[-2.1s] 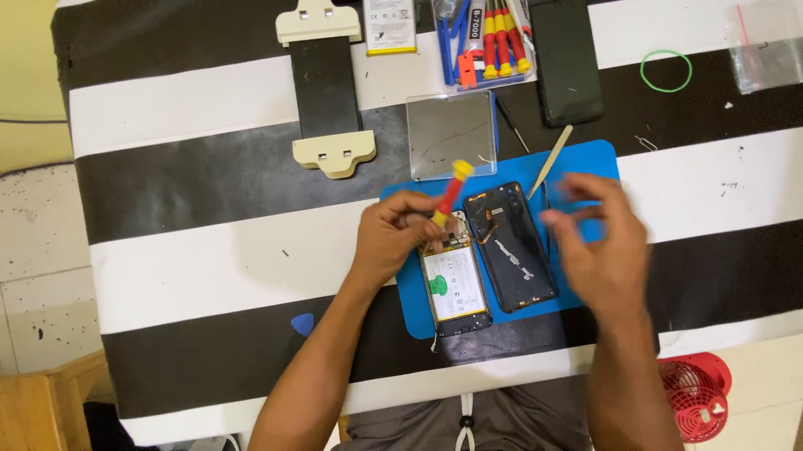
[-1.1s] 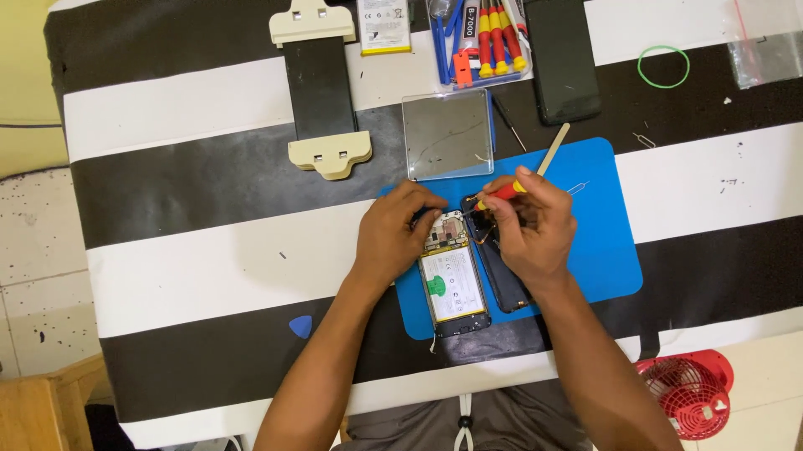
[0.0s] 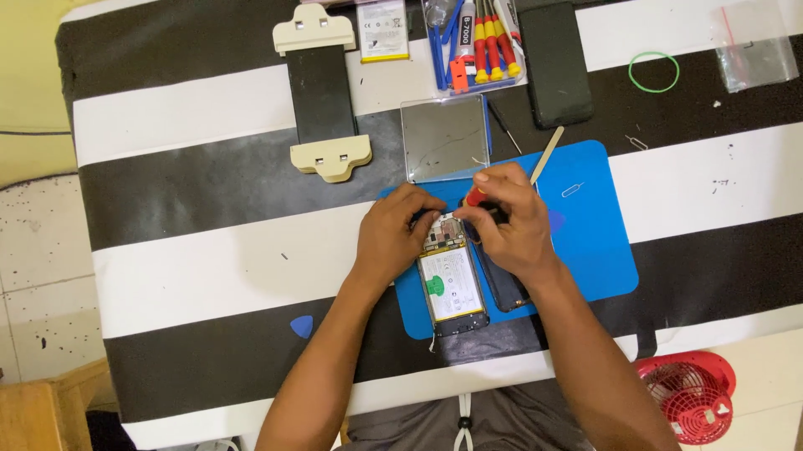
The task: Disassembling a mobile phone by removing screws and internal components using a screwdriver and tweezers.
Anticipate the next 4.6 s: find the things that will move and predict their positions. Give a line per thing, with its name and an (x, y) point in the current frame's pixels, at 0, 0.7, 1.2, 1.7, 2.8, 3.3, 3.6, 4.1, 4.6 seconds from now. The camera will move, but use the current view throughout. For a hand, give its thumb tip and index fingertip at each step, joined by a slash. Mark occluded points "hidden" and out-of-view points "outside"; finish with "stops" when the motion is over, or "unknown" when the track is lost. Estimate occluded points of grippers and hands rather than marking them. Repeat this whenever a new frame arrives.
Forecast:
red and yellow screwdriver: (474, 197) (477, 194) (476, 195) (488, 185) (483, 188) (486, 193) (482, 195) (472, 198) (411, 163)
left hand: (436, 213)/(442, 211) (435, 213)/(444, 206) (431, 216)/(439, 207) (431, 215)/(439, 207) (432, 216)/(439, 209) (432, 216)/(441, 209) (433, 212)/(444, 206) (453, 219)/(453, 201) (417, 198)/(415, 170)
right hand: (464, 204)/(478, 175) (469, 204)/(486, 169) (475, 201)/(479, 169) (475, 197)/(501, 152) (477, 199)/(499, 158) (483, 204)/(499, 167) (487, 201)/(493, 166) (472, 209)/(489, 165) (559, 218)/(568, 215)

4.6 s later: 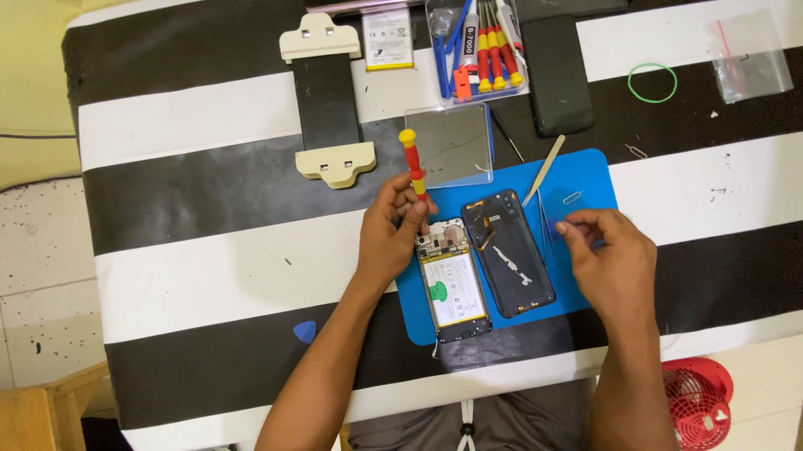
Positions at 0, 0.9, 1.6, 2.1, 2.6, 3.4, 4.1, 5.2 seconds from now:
metal tweezers: (545, 223) (568, 217) (484, 182) (483, 183) (483, 182) (481, 184) (486, 180) (550, 215)
right hand: (560, 224)/(569, 221) (568, 242)/(559, 228) (477, 198)/(478, 187) (477, 197)/(478, 186) (478, 196)/(480, 188) (474, 197)/(476, 191) (479, 193)/(480, 181) (548, 236)/(558, 229)

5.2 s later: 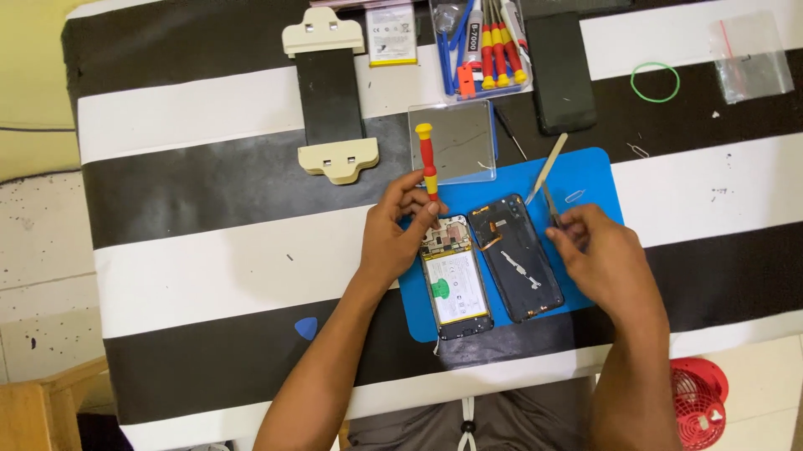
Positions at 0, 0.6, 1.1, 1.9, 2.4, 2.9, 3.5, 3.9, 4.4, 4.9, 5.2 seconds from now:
red and yellow screwdriver: (428, 164) (484, 178) (466, 191) (453, 204) (464, 198) (452, 206) (459, 206) (456, 203) (454, 206) (450, 205) (461, 198)
metal tweezers: (553, 213) (571, 219) stops
left hand: (435, 207)/(428, 172) (431, 204)/(437, 185) (437, 215)/(446, 202) (439, 206)/(452, 193) (431, 204)/(430, 194) (433, 207)/(445, 194) (433, 212)/(445, 194) (428, 206)/(439, 170) (436, 213)/(428, 156) (453, 221)/(434, 164) (428, 198)/(428, 164)
right hand: (550, 234)/(561, 227) (472, 189)/(508, 142) (454, 202)/(481, 164) (454, 209)/(453, 186) (453, 212)/(469, 182) (452, 210)/(446, 183) (470, 191)/(452, 175) (458, 209)/(455, 180) (443, 219)/(458, 184) (456, 206)/(451, 184) (455, 207)/(467, 176)

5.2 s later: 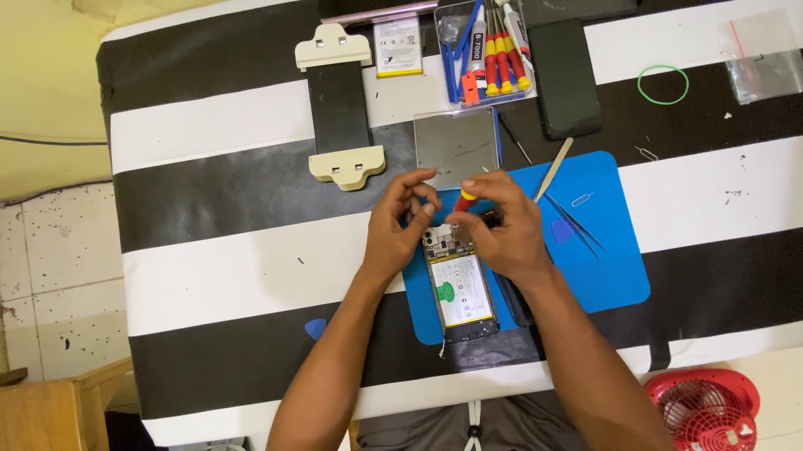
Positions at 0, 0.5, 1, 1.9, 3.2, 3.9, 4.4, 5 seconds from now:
red and yellow screwdriver: (463, 203) (456, 213) (464, 205) (440, 216) stops
left hand: (432, 203)/(432, 171) (455, 229)/(450, 181) (421, 196)/(426, 166) (421, 197)/(430, 172) (445, 213)/(447, 202) (441, 207)/(448, 217) (450, 232)/(441, 197) (454, 238)/(447, 192)
right hand: (458, 211)/(468, 181) (447, 219)/(445, 196) (463, 211)/(472, 183) (435, 222)/(435, 204) (435, 238)/(431, 200) (449, 244)/(429, 202) stops

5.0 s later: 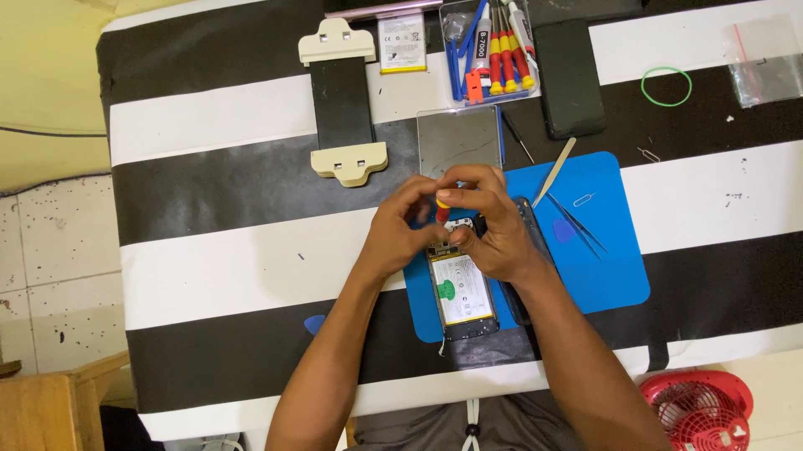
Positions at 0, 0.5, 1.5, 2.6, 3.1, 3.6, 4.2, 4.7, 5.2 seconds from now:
left hand: (456, 236)/(450, 190) (463, 236)/(446, 173) (413, 190)/(424, 175) (452, 222)/(434, 209) (440, 206)/(456, 187) (455, 229)/(443, 197) (439, 213)/(445, 201) (456, 234)/(436, 203) (416, 199)/(413, 187)
right hand: (453, 242)/(437, 197) (448, 242)/(437, 195) (432, 213)/(437, 181) (441, 230)/(429, 197) (436, 242)/(422, 202) (441, 243)/(426, 197) (449, 248)/(428, 199) (447, 246)/(429, 196) (438, 216)/(457, 176)

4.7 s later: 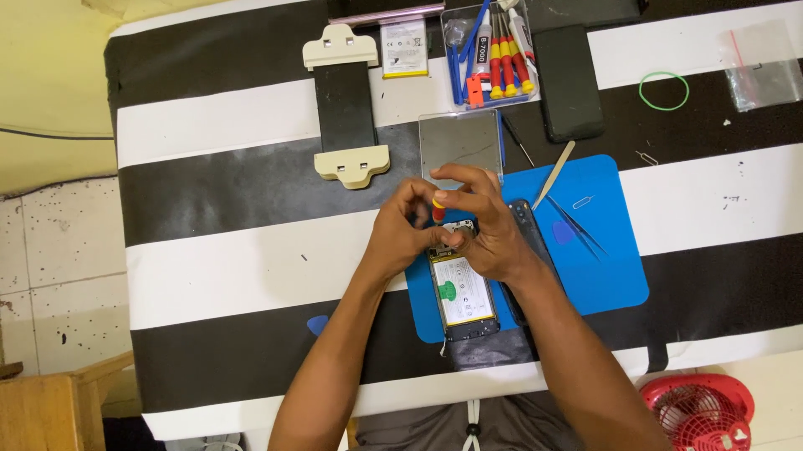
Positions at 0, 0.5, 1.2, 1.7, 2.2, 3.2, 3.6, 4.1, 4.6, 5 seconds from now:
red and yellow screwdriver: (438, 213) (451, 201) (441, 206) (451, 207) (437, 212) (435, 223) (437, 218) (431, 221) (421, 223) (431, 217)
left hand: (458, 234)/(438, 204) (419, 200)/(416, 188) (439, 217)/(428, 198) (410, 188)/(423, 172) (413, 191)/(424, 176) (412, 191)/(423, 178) (408, 194)/(422, 184) (407, 190)/(423, 183) stops
right hand: (449, 245)/(432, 197) (440, 216)/(459, 177) (435, 221)/(439, 187) (449, 220)/(459, 184) (437, 227)/(442, 189) (427, 236)/(432, 203) (428, 237)/(440, 195) (431, 233)/(425, 200) (423, 236)/(415, 203) (425, 236)/(430, 205)

